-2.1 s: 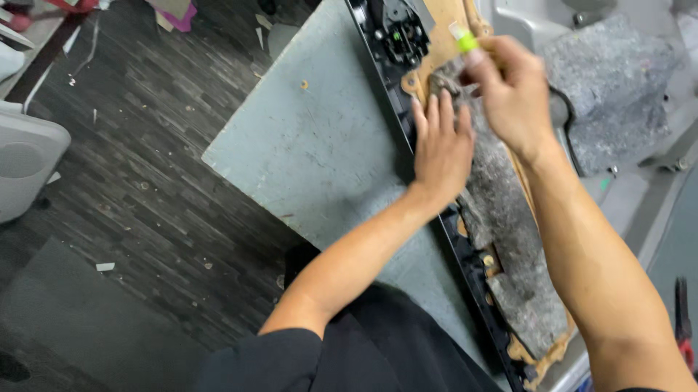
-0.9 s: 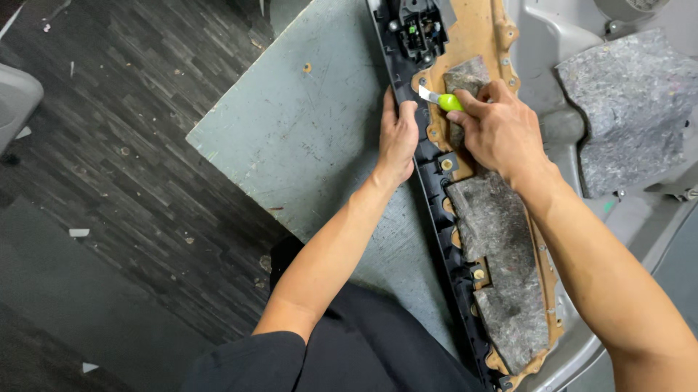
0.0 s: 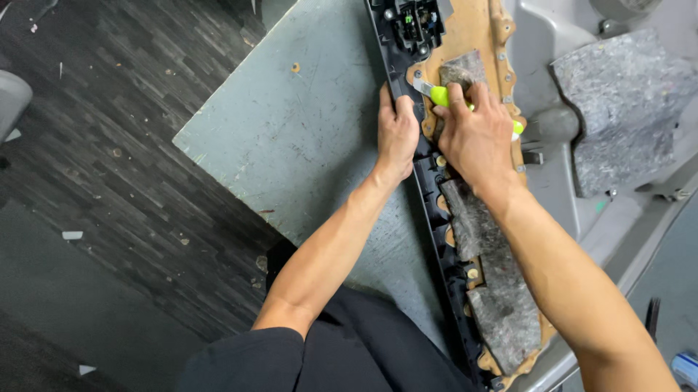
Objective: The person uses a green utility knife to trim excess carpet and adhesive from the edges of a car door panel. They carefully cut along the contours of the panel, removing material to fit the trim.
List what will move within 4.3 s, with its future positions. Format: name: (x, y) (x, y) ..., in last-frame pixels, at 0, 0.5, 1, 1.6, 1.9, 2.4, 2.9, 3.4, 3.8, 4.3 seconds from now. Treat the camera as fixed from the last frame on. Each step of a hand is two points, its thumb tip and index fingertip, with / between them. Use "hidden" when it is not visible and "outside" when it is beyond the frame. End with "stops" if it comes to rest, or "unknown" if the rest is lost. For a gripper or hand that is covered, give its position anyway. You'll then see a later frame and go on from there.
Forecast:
green utility knife: (445, 97) (445, 89) (437, 95) (437, 78) (445, 83) (448, 91) (511, 93) (428, 71) (436, 52) (408, 159)
gray car door panel: (556, 158) (554, 148) (548, 155) (548, 156) (555, 140) (560, 152) (572, 186) (549, 169) (542, 168) (516, 199)
left hand: (402, 93)/(410, 78) (404, 96)/(408, 74) (404, 91)/(410, 75) (407, 97)/(410, 76) (408, 98)/(409, 77) (408, 102)/(407, 79) (396, 141)/(391, 117) (334, 65)/(336, 58) (335, 72)/(332, 64) (320, 187)/(314, 175)
right hand: (445, 105)/(451, 84) (443, 98)/(451, 76) (436, 105)/(446, 93) (439, 91)/(447, 90) (442, 107)/(447, 84) (453, 100)/(456, 83) (517, 98)/(508, 80) (430, 88)/(425, 58) (444, 58)/(442, 45) (419, 178)/(398, 159)

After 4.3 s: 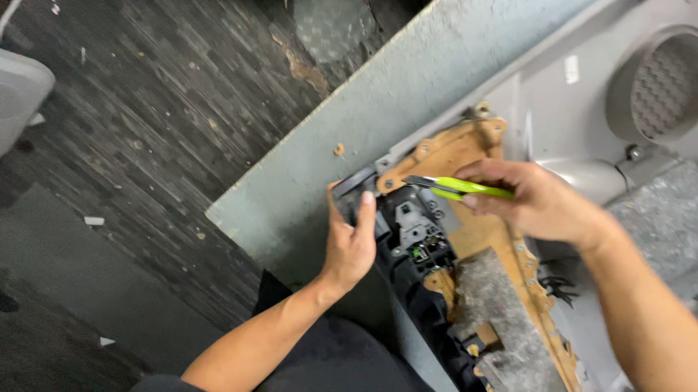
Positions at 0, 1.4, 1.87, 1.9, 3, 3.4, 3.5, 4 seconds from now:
green utility knife: (460, 187) (458, 228) (444, 207) (445, 208) (446, 213) (437, 211) (439, 210) (440, 205)
gray car door panel: (562, 256) (523, 269) (542, 256) (542, 255) (542, 254) (543, 264) stops
left hand: (368, 194)/(363, 180) (458, 269)/(456, 209) (449, 259)/(454, 217) (449, 260)/(454, 216) (447, 260)/(441, 210) (447, 256)/(440, 209) (446, 256)/(440, 208) (450, 258)/(445, 206)
right hand: (467, 209)/(449, 184) (454, 221)/(430, 193) (457, 227)/(435, 192) (457, 225)/(435, 190) (452, 227)/(438, 198) (453, 230)/(439, 190) (457, 228)/(439, 187) (459, 223)/(435, 182)

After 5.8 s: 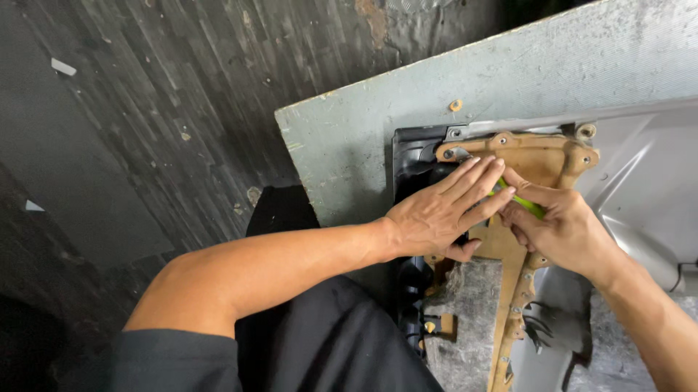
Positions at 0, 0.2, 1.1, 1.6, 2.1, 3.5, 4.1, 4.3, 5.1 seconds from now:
green utility knife: (517, 198) (506, 181) (508, 186) (503, 174) (505, 179) (518, 198) (521, 187) (523, 187) (525, 199)
gray car door panel: (556, 283) (563, 280) (572, 285) (571, 278) (574, 275) (574, 283) (575, 275) (573, 271) (562, 278)
left hand: (481, 248)/(511, 185) (486, 251)/(515, 182) (492, 251)/(515, 182) (489, 246)/(508, 181) (493, 252)/(516, 184) (493, 249)/(505, 189) (493, 246)/(497, 192) (493, 242)/(492, 196) (488, 241)/(491, 199)
right hand: (510, 215)/(502, 177) (521, 202)/(511, 168) (527, 207)/(520, 181) (537, 200)/(527, 177) (507, 198)/(502, 160) (519, 208)/(510, 165) (524, 206)/(520, 169) (526, 208)/(522, 176) (522, 214)/(525, 174)

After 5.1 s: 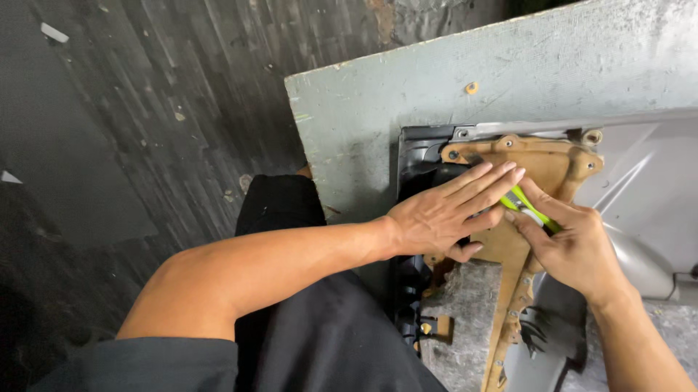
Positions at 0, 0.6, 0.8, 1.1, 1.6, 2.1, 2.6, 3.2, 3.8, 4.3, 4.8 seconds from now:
green utility knife: (522, 205) (544, 164) (547, 161) (541, 154) (548, 121) (546, 130) (561, 135) (542, 138) (540, 128) stops
gray car door panel: (556, 285) (568, 273) (570, 273) (571, 267) (571, 258) (571, 256) (572, 255) (568, 257) (568, 254) stops
left hand: (484, 246)/(488, 204) (485, 243)/(484, 207) (486, 240)/(489, 205) (487, 232)/(495, 205) (488, 228)/(483, 213) (485, 224)/(485, 208) (488, 226)/(486, 210) (487, 226)/(485, 210) (484, 222)/(484, 206) stops
right hand: (518, 220)/(523, 179) (569, 198)/(526, 175) (567, 196)/(524, 171) (571, 192)/(524, 164) (571, 141)/(512, 133) (564, 145)/(505, 135) (578, 147)/(517, 140) (573, 160)/(508, 143) (566, 147)/(499, 136) (564, 148)/(500, 131) (556, 151)/(499, 139)

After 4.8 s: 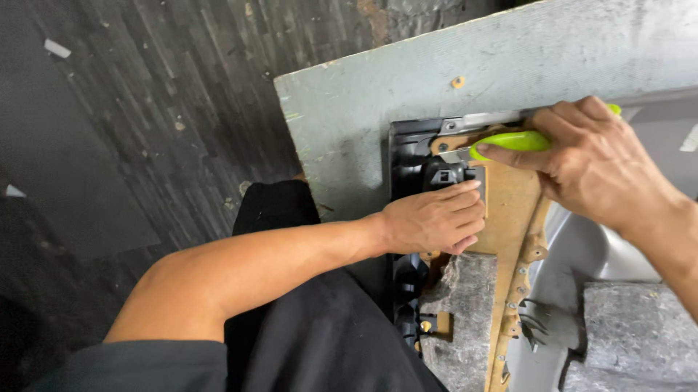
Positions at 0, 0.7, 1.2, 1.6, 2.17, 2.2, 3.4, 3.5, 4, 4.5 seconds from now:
green utility knife: (521, 142) (513, 126) (513, 140) (498, 152) (511, 146) (512, 153) (503, 145) (502, 152) (505, 148) (495, 159)
gray car door panel: (558, 264) (552, 259) (548, 261) (542, 262) (544, 260) (545, 261) (546, 260) (547, 258) (542, 258) (538, 261)
left hand: (474, 235)/(474, 219) (467, 229)/(465, 213) (466, 232)/(466, 215) (462, 229)/(460, 213) (464, 231)/(464, 213) (465, 231)/(465, 213) (462, 230)/(460, 215) (461, 230)/(461, 214) (461, 229)/(461, 213) (456, 231)/(455, 215)
right hand: (540, 163)/(484, 154) (537, 144)/(477, 139) (525, 156)/(474, 143) (512, 175)/(468, 148) (532, 167)/(479, 152) (533, 168)/(481, 151) (510, 158)/(468, 142) (502, 170)/(467, 145) (526, 163)/(471, 148) (494, 183)/(464, 154)

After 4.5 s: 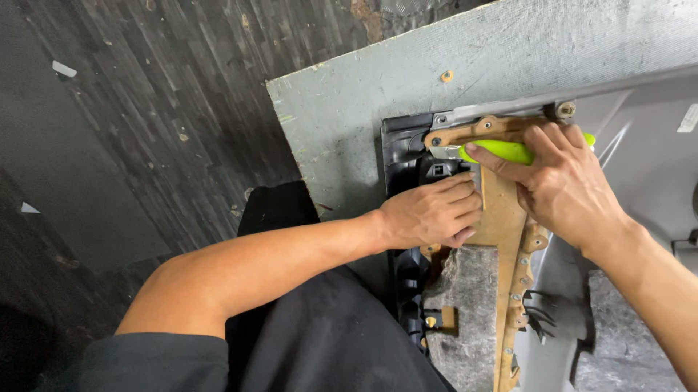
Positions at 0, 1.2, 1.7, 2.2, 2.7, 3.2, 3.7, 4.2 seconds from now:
green utility knife: (506, 151) (502, 160) (497, 149) (537, 180) (587, 271) (551, 374) (510, 389) (514, 391)
gray car door panel: (556, 257) (547, 267) (547, 263) (553, 267) (575, 274) (598, 305) (581, 307) (557, 290)
left hand: (469, 228)/(466, 212) (466, 229)/(464, 216) (465, 228)/(462, 212) (469, 226)/(470, 210) (478, 212)/(481, 193) (514, 199)/(516, 186) (550, 187)/(565, 181) (429, 342)/(458, 333)
right hand: (506, 177)/(473, 148) (503, 177)/(464, 149) (503, 152)/(461, 134) (541, 206)/(545, 167) (574, 289)/(612, 267) (541, 377)/(564, 369) outside/(520, 389) outside

